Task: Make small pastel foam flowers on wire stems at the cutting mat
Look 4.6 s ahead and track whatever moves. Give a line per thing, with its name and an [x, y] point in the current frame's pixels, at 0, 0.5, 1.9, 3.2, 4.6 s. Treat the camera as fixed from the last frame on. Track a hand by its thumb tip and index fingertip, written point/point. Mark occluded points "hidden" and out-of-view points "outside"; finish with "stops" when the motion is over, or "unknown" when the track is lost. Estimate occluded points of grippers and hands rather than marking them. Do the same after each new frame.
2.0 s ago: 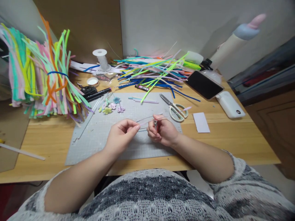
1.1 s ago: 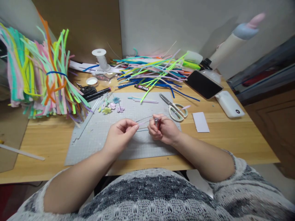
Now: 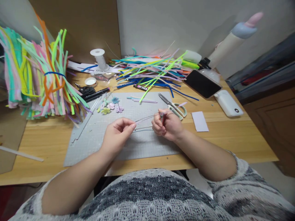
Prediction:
orange lighter with metal top: [162, 119] [164, 117] [168, 113] [168, 112] hidden
stripped lilac pipe cleaner: [158, 114] [158, 113] [157, 112] [156, 110] [146, 117]
left hand: [137, 125]/[135, 126] [136, 124]/[134, 126] [135, 123]/[133, 125] [132, 122]/[130, 124] [129, 120]/[131, 118]
right hand: [157, 109]/[163, 124] [159, 108]/[164, 123] [163, 104]/[169, 118] [172, 94]/[167, 118] [152, 91]/[152, 89]

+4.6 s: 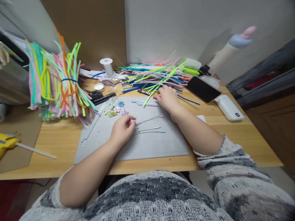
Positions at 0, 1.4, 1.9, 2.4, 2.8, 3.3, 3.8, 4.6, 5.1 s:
red lighter with black top: [109, 83] [114, 79] [159, 121] [158, 128] [167, 118] [185, 105] [165, 115] [169, 123] [166, 120]
stripped pale pink pipe cleaner: [149, 130] [149, 130] [149, 130] [144, 130] [146, 118] [146, 110] [143, 109] [135, 103] [143, 100]
left hand: [134, 122]/[136, 120] [133, 125]/[134, 123] [131, 133]/[129, 132] [129, 131]/[129, 132] [130, 120]/[129, 119] [128, 116]/[127, 118] [127, 113]/[125, 115] [126, 112]/[124, 113] [134, 112]/[131, 116]
right hand: [155, 95]/[156, 93] [117, 82]/[119, 81] [158, 122]/[155, 122] [159, 128]/[157, 129] [166, 120]/[163, 120] [175, 105]/[173, 106] [163, 116]/[161, 116] [159, 126]/[161, 127] [170, 111]/[158, 121]

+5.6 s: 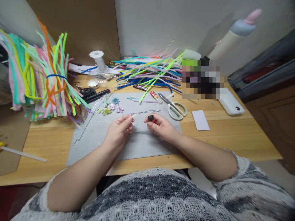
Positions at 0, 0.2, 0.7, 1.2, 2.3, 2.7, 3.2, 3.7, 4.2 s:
red lighter with black top: [152, 120] [150, 122] [148, 124] [147, 123] [154, 116] [157, 115] [160, 112] [164, 110] [166, 108]
stripped pale pink pipe cleaner: [151, 106] [156, 109] [160, 112] [162, 113] [160, 111] [160, 111] [158, 110] [154, 109] [154, 109]
left hand: [134, 118]/[133, 120] [136, 120]/[134, 121] [138, 123]/[136, 125] [140, 123]/[136, 125] [137, 121]/[134, 124] [136, 120]/[133, 123] [135, 120]/[132, 123] stops
right hand: [148, 121]/[146, 124] [151, 119]/[146, 127] [146, 124]/[146, 130] [145, 124]/[144, 128] [152, 117]/[150, 121] [155, 114]/[152, 119] [159, 111]/[156, 116] [163, 108]/[160, 113] [164, 107]/[161, 112]

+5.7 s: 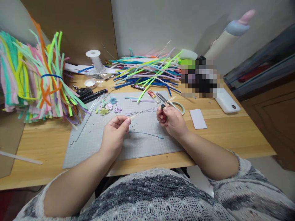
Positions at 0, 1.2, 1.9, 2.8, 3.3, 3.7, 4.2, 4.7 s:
red lighter with black top: [163, 109] [166, 112] [146, 124] [146, 124] [147, 123] [148, 121] [151, 118] [153, 117]
stripped pale pink pipe cleaner: [152, 108] [143, 113] stops
stripped light blue pipe cleaner: [145, 133] [146, 132] [160, 112] stops
left hand: [131, 119]/[129, 122] [127, 129]/[127, 131] [140, 127]/[137, 127] stops
right hand: [162, 107]/[160, 113] [169, 109]/[161, 116] [143, 127]/[146, 130] [144, 126]/[152, 126] [144, 126]/[152, 125] [147, 123]/[154, 123] [149, 120]/[156, 121] [151, 119]/[158, 119]

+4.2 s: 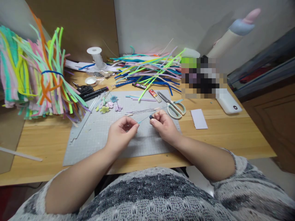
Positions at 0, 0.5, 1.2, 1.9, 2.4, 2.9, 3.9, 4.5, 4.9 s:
red lighter with black top: [152, 117] [154, 116] [157, 113] [161, 110] [165, 108] [167, 106] [157, 114] [157, 114] [163, 110]
right hand: [150, 119]/[157, 120] [152, 117]/[159, 118] [156, 115]/[163, 116] [159, 112]/[166, 113] [163, 109]/[170, 110] [165, 107]/[172, 109] [156, 115]/[163, 116] [155, 116]/[163, 116] [162, 111]/[169, 113]

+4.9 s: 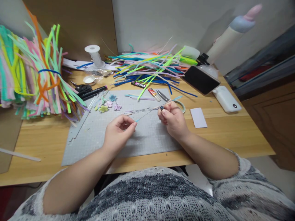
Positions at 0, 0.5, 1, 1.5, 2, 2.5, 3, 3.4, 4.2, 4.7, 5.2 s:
red lighter with black top: [162, 109] [157, 117] [152, 132] [158, 126] [162, 116] [167, 107] [163, 109] [162, 108] [157, 114] [156, 114] [155, 117]
stripped light blue pipe cleaner: [158, 107] [149, 109] [146, 116] stops
lilac flower on wire stem: [117, 107] [117, 107] [117, 107] [120, 108] [141, 123] [143, 118] [143, 127] [145, 130] stops
left hand: [137, 124]/[133, 124] [129, 117]/[127, 118] [130, 118]/[128, 119] [119, 106]/[120, 105] [143, 123]/[144, 124] [138, 116]/[141, 113] [142, 125]/[140, 124] [143, 127]/[140, 127] [142, 128]/[140, 129] stops
right hand: [161, 110]/[168, 112] [160, 116]/[161, 118] [158, 129]/[155, 130] [166, 118]/[159, 124] [151, 120]/[149, 113] [158, 109]/[158, 109] [155, 112]/[155, 112] [157, 108]/[154, 110] [156, 115]/[159, 115] [155, 116]/[159, 115] [154, 119]/[156, 118]

